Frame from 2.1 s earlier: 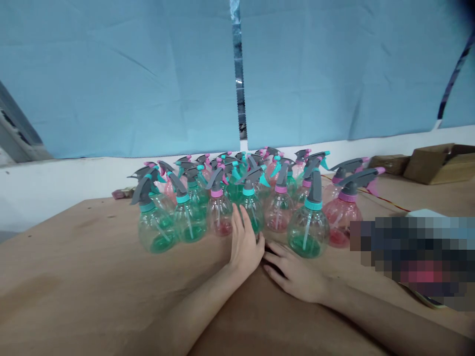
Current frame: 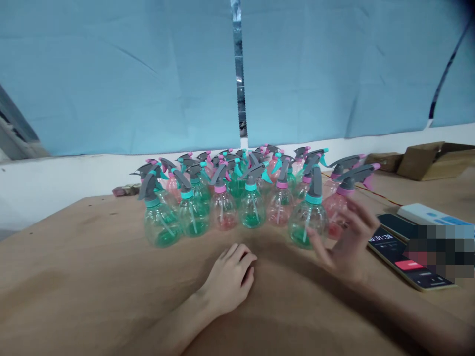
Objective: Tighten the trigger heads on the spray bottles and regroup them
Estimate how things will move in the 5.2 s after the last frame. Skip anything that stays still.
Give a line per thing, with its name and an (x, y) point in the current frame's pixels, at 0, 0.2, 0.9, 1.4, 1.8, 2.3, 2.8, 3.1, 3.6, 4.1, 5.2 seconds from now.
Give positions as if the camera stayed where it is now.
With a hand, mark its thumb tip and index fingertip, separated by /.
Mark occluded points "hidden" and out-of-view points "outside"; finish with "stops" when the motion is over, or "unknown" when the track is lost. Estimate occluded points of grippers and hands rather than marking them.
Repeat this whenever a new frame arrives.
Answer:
green spray bottle: (309, 214) (308, 214) (270, 235) (263, 236) (254, 238) (247, 243) (248, 244) (248, 245) (248, 244) stops
left hand: (249, 267)/(257, 264) (249, 265)/(257, 255) (253, 254)/(252, 235) (254, 256)/(249, 226) (259, 219)/(253, 202) (251, 221)/(247, 212) (253, 220)/(252, 208) (253, 223)/(255, 206) (254, 221)/(251, 208) (254, 220)/(253, 202) (257, 220)/(247, 208)
right hand: (306, 226)/(334, 204) (310, 212)/(332, 186) (271, 272)/(279, 216) (274, 269)/(275, 217) (273, 273)/(266, 228) (272, 285)/(260, 245) (274, 286)/(261, 245) (274, 289)/(260, 248) (275, 287)/(261, 247) (275, 287)/(261, 247) (276, 281)/(264, 239)

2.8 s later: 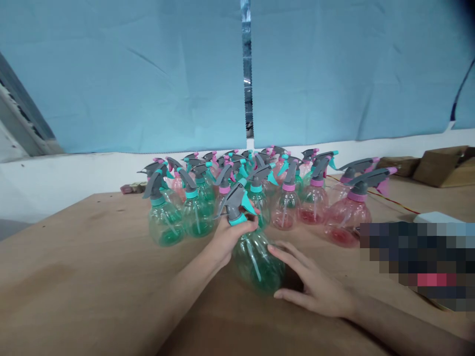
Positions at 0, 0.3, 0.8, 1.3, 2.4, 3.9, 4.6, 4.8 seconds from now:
green spray bottle: (252, 247) (252, 248) (252, 247) (252, 248) (254, 244) (213, 227) stops
left hand: (259, 223)/(258, 211) (259, 226)/(261, 209) (260, 224)/(257, 211) (260, 224)/(259, 205) (263, 223)/(253, 210) (239, 238)/(224, 216) (271, 277)/(271, 251) (271, 277)/(272, 251)
right hand: (279, 293)/(267, 249) (279, 296)/(266, 252) (280, 294)/(267, 252) (280, 293)/(267, 251) (281, 288)/(269, 243) (279, 288)/(260, 273) (278, 279)/(263, 259) (278, 279)/(263, 259)

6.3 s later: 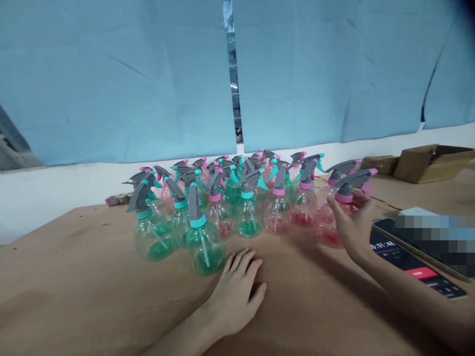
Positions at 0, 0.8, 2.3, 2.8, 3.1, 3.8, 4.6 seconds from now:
pink spray bottle: (338, 213) (295, 236) (263, 253) (260, 254) (260, 254) (262, 258) (263, 261)
left hand: (261, 285)/(264, 264) (265, 281)/(251, 236) (260, 228)/(265, 224) (255, 225)/(255, 214) (255, 228)/(258, 213) (262, 236)/(271, 238) (267, 239)/(276, 243)
right hand: (331, 197)/(348, 192) (286, 245)/(294, 218) (275, 301)/(272, 233) (277, 303)/(267, 240) (281, 298)/(269, 241) (279, 306)/(267, 240) (279, 313)/(266, 239)

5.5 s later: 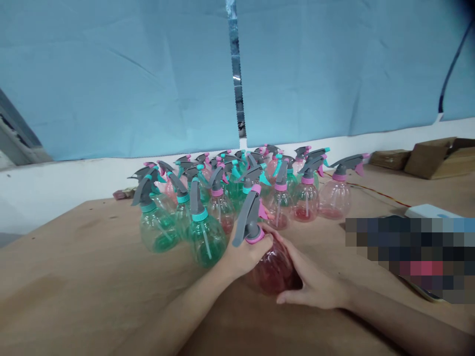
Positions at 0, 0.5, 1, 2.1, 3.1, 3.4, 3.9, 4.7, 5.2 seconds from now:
pink spray bottle: (267, 256) (257, 250) (237, 236) (235, 225) stops
pink spray bottle: (335, 192) (335, 192) (335, 192) (335, 193) (297, 257) (282, 256) (278, 251) stops
left hand: (273, 237)/(279, 239) (262, 248)/(242, 211) (274, 297)/(294, 288) (269, 288)/(282, 276) (276, 271)/(263, 232) (288, 254)/(282, 223) (278, 246)/(275, 224) (283, 225)/(284, 221) (276, 229)/(273, 231)
right hand: (277, 305)/(267, 231) (263, 286)/(256, 231) (258, 258)/(251, 227) (324, 182)/(338, 177) (290, 238)/(287, 230) (274, 257)/(272, 223) (270, 286)/(273, 225) (288, 289)/(276, 229) (286, 294)/(275, 232)

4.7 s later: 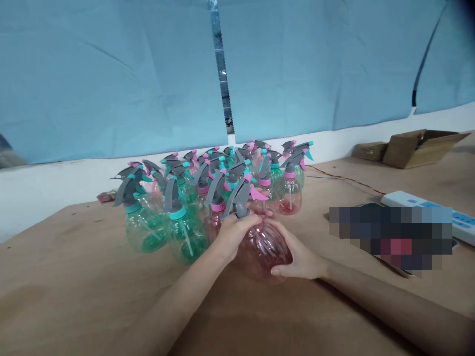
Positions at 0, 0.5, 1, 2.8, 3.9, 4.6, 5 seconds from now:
pink spray bottle: (260, 239) (260, 242) (259, 241) (259, 242) (347, 167) (327, 179) (318, 183)
left hand: (265, 218)/(267, 214) (260, 222)/(257, 224) (261, 220)/(262, 215) unknown
right hand: (271, 277)/(261, 222) (270, 282)/(260, 225) (270, 279)/(260, 224) (270, 282)/(260, 225) (318, 181)/(353, 163) unknown

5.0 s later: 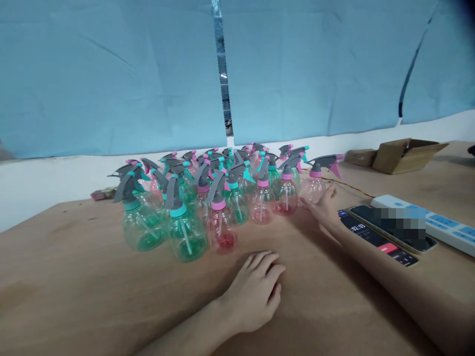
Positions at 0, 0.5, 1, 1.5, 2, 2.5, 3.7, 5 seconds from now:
pink spray bottle: (286, 190) (286, 190) (286, 190) (286, 190) (286, 190) (286, 191) (265, 231) (259, 238)
right hand: (300, 195)/(328, 180) (264, 257)/(248, 239) (263, 255)/(251, 237) (264, 257)/(250, 238) (285, 217)/(278, 208) (286, 179)/(287, 174) (263, 257)/(269, 210) (265, 267)/(266, 218)

